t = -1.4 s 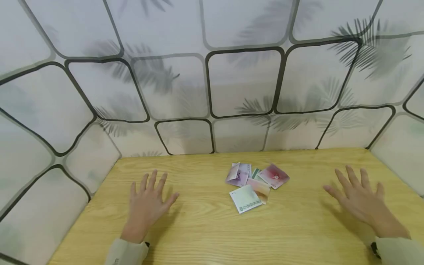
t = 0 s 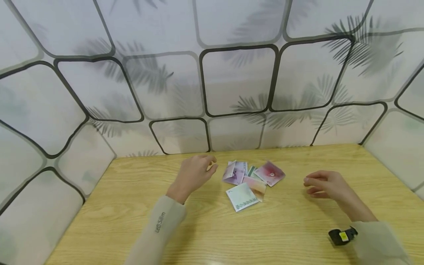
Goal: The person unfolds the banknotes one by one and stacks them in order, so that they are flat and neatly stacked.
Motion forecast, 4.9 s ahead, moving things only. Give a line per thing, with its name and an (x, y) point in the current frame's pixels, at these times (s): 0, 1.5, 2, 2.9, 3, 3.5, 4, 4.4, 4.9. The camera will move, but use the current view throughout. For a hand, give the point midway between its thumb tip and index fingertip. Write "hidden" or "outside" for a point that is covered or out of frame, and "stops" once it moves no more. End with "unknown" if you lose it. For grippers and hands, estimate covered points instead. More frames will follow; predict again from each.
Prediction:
pink 100 banknote: (270, 174) (270, 174) (270, 174) (272, 169) (275, 166) (279, 155) (268, 156) (260, 164) (254, 168)
left hand: (216, 164) (258, 161) (264, 157) (266, 152) (264, 149) (258, 145) (243, 148) (234, 160) (230, 169)
right hand: (304, 179) (293, 176) (289, 178) (287, 175) (287, 173) (289, 162) (282, 160) (278, 166) (272, 166)

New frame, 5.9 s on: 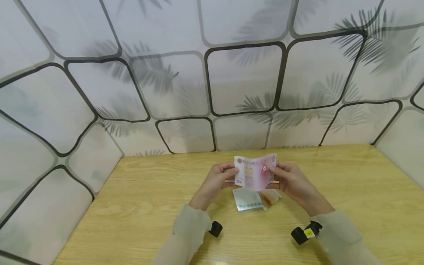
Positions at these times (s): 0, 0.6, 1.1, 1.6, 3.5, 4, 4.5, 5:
pink 100 banknote: (255, 173) (254, 176) (255, 179) (255, 190) (256, 231) (255, 235) stops
left hand: (240, 170) (239, 171) (229, 172) (228, 179) (227, 223) (227, 228) (228, 217) (224, 198)
right hand: (266, 168) (264, 174) (275, 175) (279, 186) (278, 218) (278, 222) (279, 213) (272, 187)

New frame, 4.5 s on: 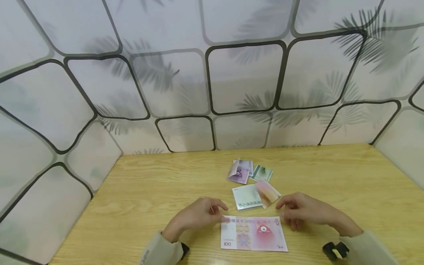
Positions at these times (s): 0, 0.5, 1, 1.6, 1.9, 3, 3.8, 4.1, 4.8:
pale green 50 banknote: (246, 197) (246, 197) (246, 197) (246, 197) (247, 196) (248, 192) (251, 199) (250, 195) (256, 194)
left hand: (227, 215) (224, 197) (227, 192) (230, 191) (233, 192) (237, 189) (242, 188) (242, 186) (248, 193)
right hand: (278, 211) (272, 186) (266, 186) (261, 186) (258, 187) (256, 188) (255, 185) (255, 185) (257, 179)

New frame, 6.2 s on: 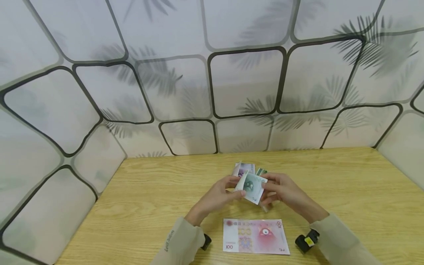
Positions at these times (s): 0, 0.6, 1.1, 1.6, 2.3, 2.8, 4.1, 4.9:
pale green 50 banknote: (251, 187) (243, 177) (249, 184) (250, 184) (252, 192) (253, 198) (253, 222) (255, 234)
left hand: (243, 185) (232, 175) (228, 177) (227, 181) (226, 186) (225, 190) (228, 210) (230, 219)
right hand: (258, 182) (264, 182) (264, 180) (268, 178) (274, 185) (275, 186) (275, 209) (276, 219)

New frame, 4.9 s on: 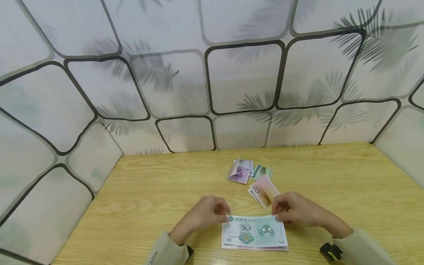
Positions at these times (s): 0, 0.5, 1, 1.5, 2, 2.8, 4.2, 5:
pink 100 banknote: (255, 248) (255, 248) (254, 250) (254, 237) (255, 232) stops
pale green 50 banknote: (254, 231) (253, 232) (253, 233) (254, 221) (254, 217) stops
peach 20 banknote: (264, 191) (264, 191) (264, 191) (264, 191) (264, 191) (264, 191) (265, 181) (265, 168)
left hand: (229, 216) (234, 222) (231, 232) (232, 221) (235, 211) (241, 188) (254, 177) (256, 169)
right hand: (274, 216) (270, 218) (269, 239) (271, 224) (271, 214) (282, 184) (275, 174) (280, 170)

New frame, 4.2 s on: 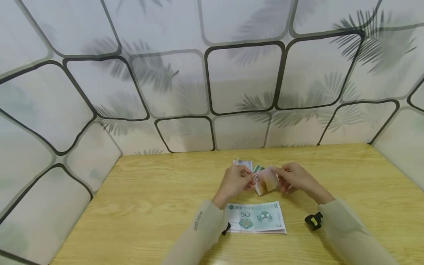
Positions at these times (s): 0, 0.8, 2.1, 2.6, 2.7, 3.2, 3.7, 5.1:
peach 20 banknote: (266, 181) (263, 168) (261, 173) (259, 177) (259, 178) (257, 180) (255, 181) (255, 193)
left hand: (254, 177) (256, 169) (236, 173) (234, 176) (233, 177) (232, 179) (230, 180) (230, 191)
right hand: (274, 175) (279, 171) (279, 170) (282, 176) (282, 177) (281, 179) (280, 180) (279, 192)

